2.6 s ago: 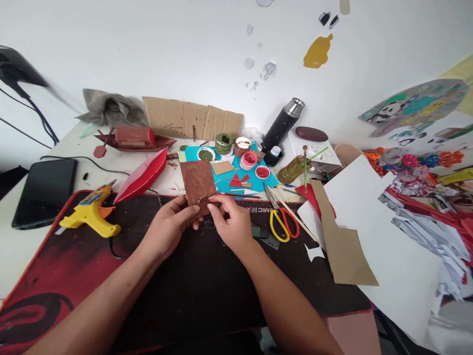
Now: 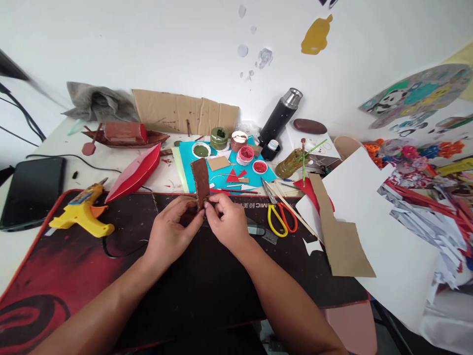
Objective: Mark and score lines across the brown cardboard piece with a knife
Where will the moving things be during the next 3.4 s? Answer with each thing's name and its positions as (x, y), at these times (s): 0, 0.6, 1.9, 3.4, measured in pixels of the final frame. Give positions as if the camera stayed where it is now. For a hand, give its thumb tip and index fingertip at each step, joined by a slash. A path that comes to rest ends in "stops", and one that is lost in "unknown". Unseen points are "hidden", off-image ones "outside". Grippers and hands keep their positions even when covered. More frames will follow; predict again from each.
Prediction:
brown painted cardboard piece: (201, 182) (204, 183) (185, 197) (196, 210)
dark green utility knife: (253, 230) (253, 230) (223, 238) (211, 222)
left hand: (208, 212)/(204, 212) (204, 210)/(204, 212) (175, 219)/(174, 197) (197, 222)/(200, 198)
right hand: (204, 203)/(204, 203) (206, 205)/(206, 205) (229, 223)/(228, 221) (227, 226)/(217, 213)

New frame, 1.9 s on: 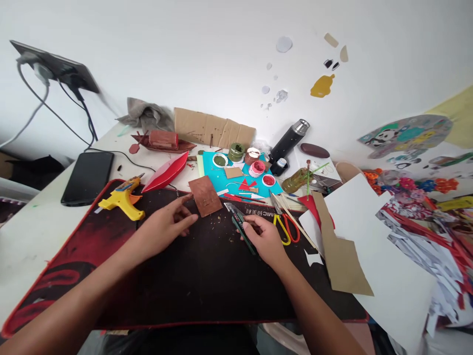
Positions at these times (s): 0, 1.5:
brown painted cardboard piece: (205, 196) (212, 210)
dark green utility knife: (241, 230) (232, 221)
left hand: (198, 213)/(195, 196) (213, 220)/(215, 201)
right hand: (241, 223)/(239, 222) (239, 227)/(230, 214)

